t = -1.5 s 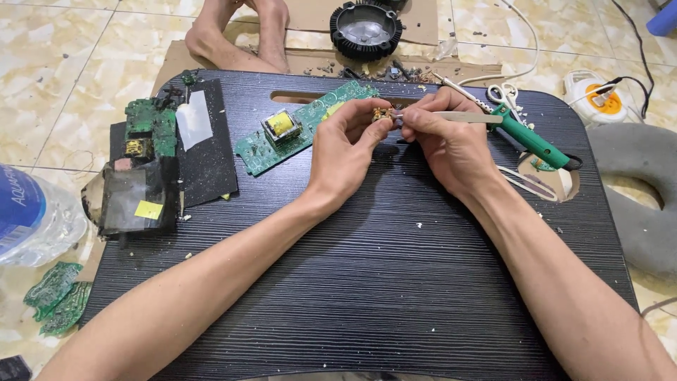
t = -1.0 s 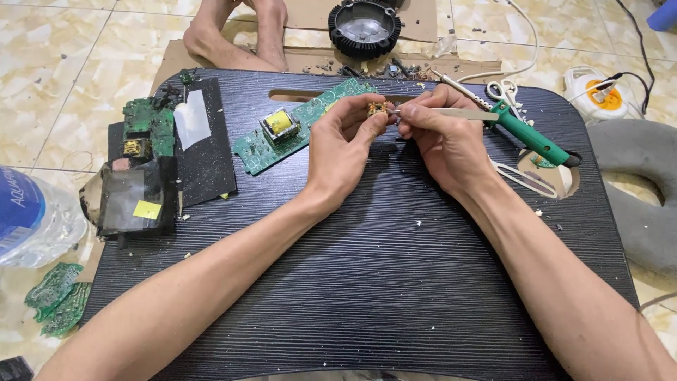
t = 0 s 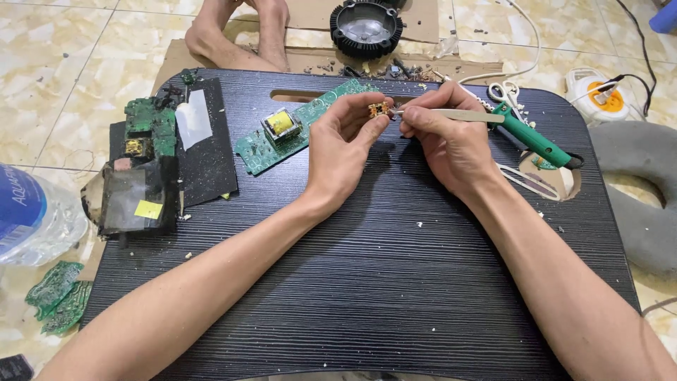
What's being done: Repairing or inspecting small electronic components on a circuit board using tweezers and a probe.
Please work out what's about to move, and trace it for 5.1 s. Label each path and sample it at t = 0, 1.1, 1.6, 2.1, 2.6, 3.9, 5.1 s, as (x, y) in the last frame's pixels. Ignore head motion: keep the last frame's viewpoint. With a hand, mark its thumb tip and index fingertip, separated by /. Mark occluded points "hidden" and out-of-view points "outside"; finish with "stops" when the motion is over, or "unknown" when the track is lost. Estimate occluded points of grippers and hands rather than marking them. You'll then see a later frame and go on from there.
small copper-wound transformer: (380, 110) (381, 110) (389, 110) (389, 114) (388, 117) (387, 117) (396, 108)
left hand: (389, 119)/(384, 96) (390, 119)/(382, 97) (396, 119)/(385, 99) (399, 124)/(389, 104) (394, 127)/(388, 110) (408, 131)/(387, 112) (383, 117)/(388, 119)
right hand: (408, 111)/(422, 108) (415, 97)/(425, 97) (413, 109)/(419, 99) (406, 113)/(413, 103) (402, 116)/(415, 106) (400, 124)/(403, 93) (399, 115)/(404, 95)

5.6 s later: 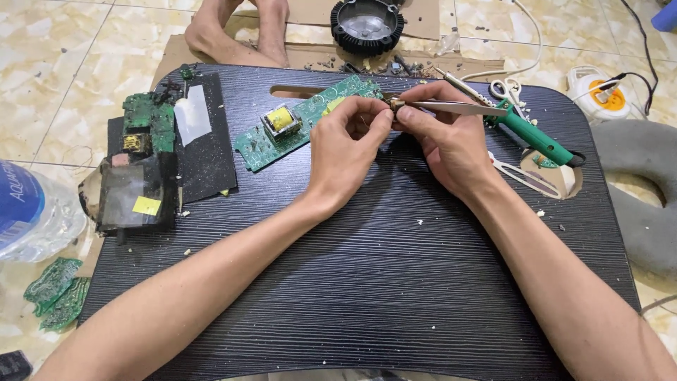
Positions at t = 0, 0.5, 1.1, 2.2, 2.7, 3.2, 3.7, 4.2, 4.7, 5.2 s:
small copper-wound transformer: (396, 105) (394, 108) (395, 109) (396, 107) (408, 99) (411, 97) (396, 103) (396, 105) (381, 124) (384, 126)
metal tweezers: (453, 107) (451, 111) (453, 113) (454, 111) (461, 105) (464, 104) (452, 108) (448, 106) (425, 122) (428, 129)
left hand: (387, 117)/(388, 114) (385, 117)/(388, 118) (388, 120)/(391, 120) (389, 120)/(391, 124) (386, 114)/(391, 116) (386, 117)/(392, 121) (385, 132)/(400, 144) (377, 121)/(392, 138) (361, 115)/(372, 123) (359, 107)/(352, 128)
right hand: (398, 112)/(405, 94) (388, 120)/(400, 99) (387, 122)/(402, 99) (395, 118)/(405, 97) (417, 99)/(420, 88) (417, 98)/(423, 86) (403, 109)/(409, 93) (402, 108)/(399, 92) (380, 129)/(378, 113) (385, 134)/(383, 123)

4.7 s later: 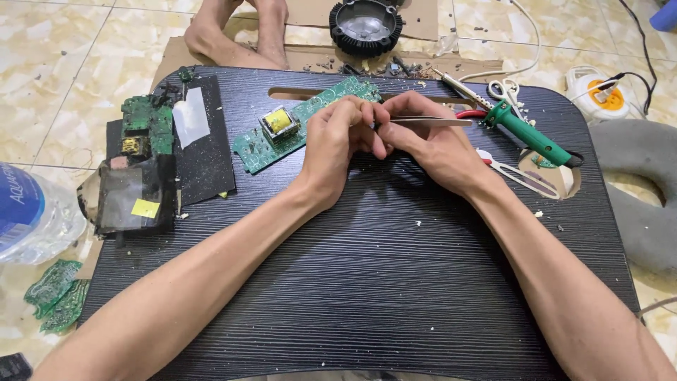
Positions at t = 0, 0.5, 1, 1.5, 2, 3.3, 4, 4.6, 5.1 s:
small copper-wound transformer: (379, 124) (382, 126) (381, 130) (382, 128) (380, 130) (397, 114) (395, 118) (396, 122) (394, 108)
metal tweezers: (423, 122) (426, 129) (421, 136) (421, 134) (421, 136) (428, 126) (426, 130) (425, 133) (434, 125)
left hand: (359, 115)/(370, 123) (356, 107)/(350, 128) (359, 106)/(350, 121) (359, 109)/(351, 123) (358, 106)/(350, 122) (382, 110)/(386, 116) (382, 110)/(386, 118) (386, 116)/(385, 119) (382, 106)/(385, 113)
right hand: (378, 129)/(376, 113) (383, 134)/(381, 123) (377, 141)/(379, 124) (377, 137)/(379, 121) (376, 140)/(380, 124) (382, 128)/(387, 101) (382, 129)/(386, 105) (379, 131)/(385, 107) (382, 125)/(392, 101)

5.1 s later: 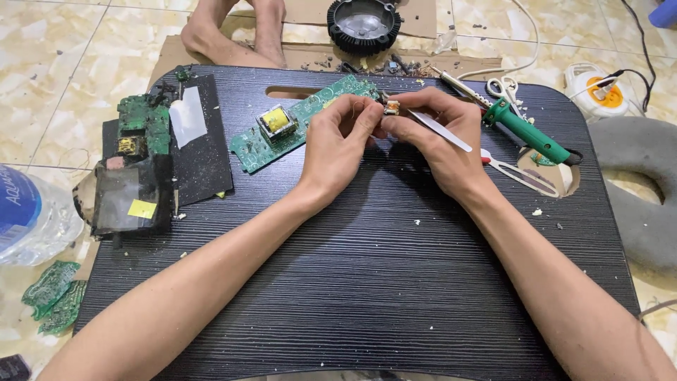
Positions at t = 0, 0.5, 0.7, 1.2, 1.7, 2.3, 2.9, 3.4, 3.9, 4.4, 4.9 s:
small copper-wound transformer: (391, 107) (397, 104) (402, 96) (398, 104) (384, 97) (377, 101) (381, 106) (378, 111) (379, 112) (378, 108) (373, 108)
metal tweezers: (432, 124) (429, 121) (436, 114) (437, 115) (443, 112) (445, 107) (443, 109) (442, 112) (441, 111) (439, 114) (436, 118)
left hand: (379, 104)/(383, 112) (380, 104)/(381, 112) (373, 93)/(383, 109) (398, 118)/(391, 102) (382, 107)/(377, 93) (386, 113)/(373, 93) (375, 104)/(381, 93) (366, 98)/(378, 93) (368, 99)/(379, 89) (389, 122)/(380, 92) (391, 119)/(377, 93)
right hand: (380, 124)/(390, 99) (390, 115)/(391, 100) (407, 96)/(392, 89) (411, 90)/(391, 93) (416, 91)/(404, 83) (423, 100)/(409, 91) (419, 106)/(410, 90) (413, 110)/(405, 96) (414, 107)/(406, 93) (406, 112)/(406, 99) (398, 116)/(404, 102)

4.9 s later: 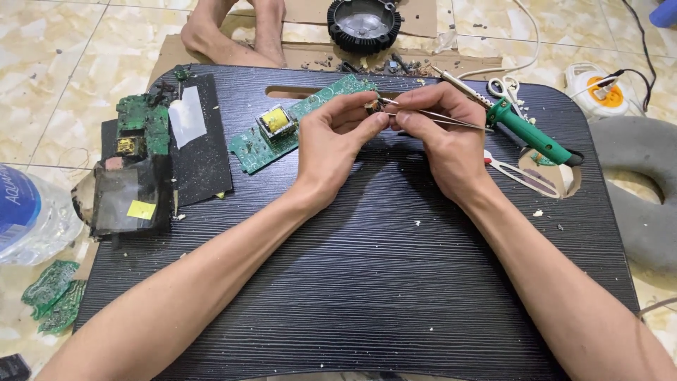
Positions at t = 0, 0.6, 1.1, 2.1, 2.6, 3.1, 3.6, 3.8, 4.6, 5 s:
left hand: (392, 118)/(377, 92) (392, 119)/(375, 98) (384, 118)/(377, 89) (382, 111)/(386, 89) (386, 113)/(391, 88) (383, 114)/(373, 95) (391, 121)/(374, 103) (395, 123)/(376, 106) (374, 108)/(376, 99) (370, 107)/(380, 99)
right hand: (399, 115)/(405, 101) (404, 113)/(407, 101) (393, 117)/(402, 109) (408, 111)/(414, 104) (412, 112)/(416, 104) (423, 102)/(421, 91) (410, 110)/(410, 98) (410, 111)/(410, 99) (406, 107)/(411, 98) (399, 112)/(404, 103)

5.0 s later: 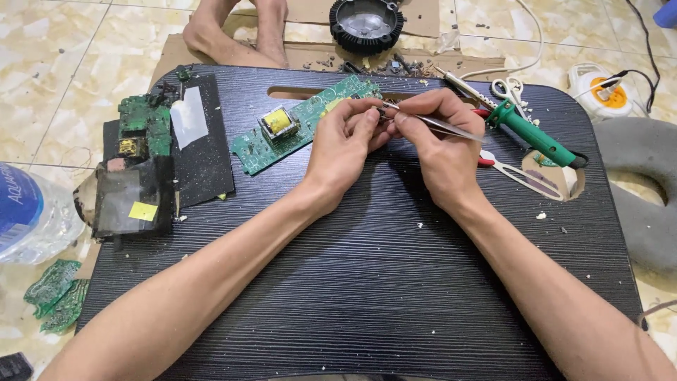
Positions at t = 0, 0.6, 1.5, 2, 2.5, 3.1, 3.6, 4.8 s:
small copper-wound transformer: (381, 113) (384, 115) (388, 113) (389, 121) (386, 118) (386, 121) (382, 119) (381, 136)
metal tweezers: (433, 123) (431, 131) (446, 115) (447, 117) (448, 113) (448, 115) (444, 117) (462, 142)
left hand: (370, 110)/(380, 101) (370, 111)/(378, 103) (371, 107)/(387, 92) (382, 108)/(389, 104) (393, 132)/(392, 108) (393, 138)/(388, 111) (396, 131)/(392, 118) (391, 142)/(389, 117)
right hand: (399, 114)/(404, 106) (397, 116)/(399, 114) (408, 110)/(412, 101) (410, 112)/(414, 102) (413, 108)/(416, 100) (411, 112)/(415, 102) (404, 112)/(412, 105) (434, 110)/(427, 105)

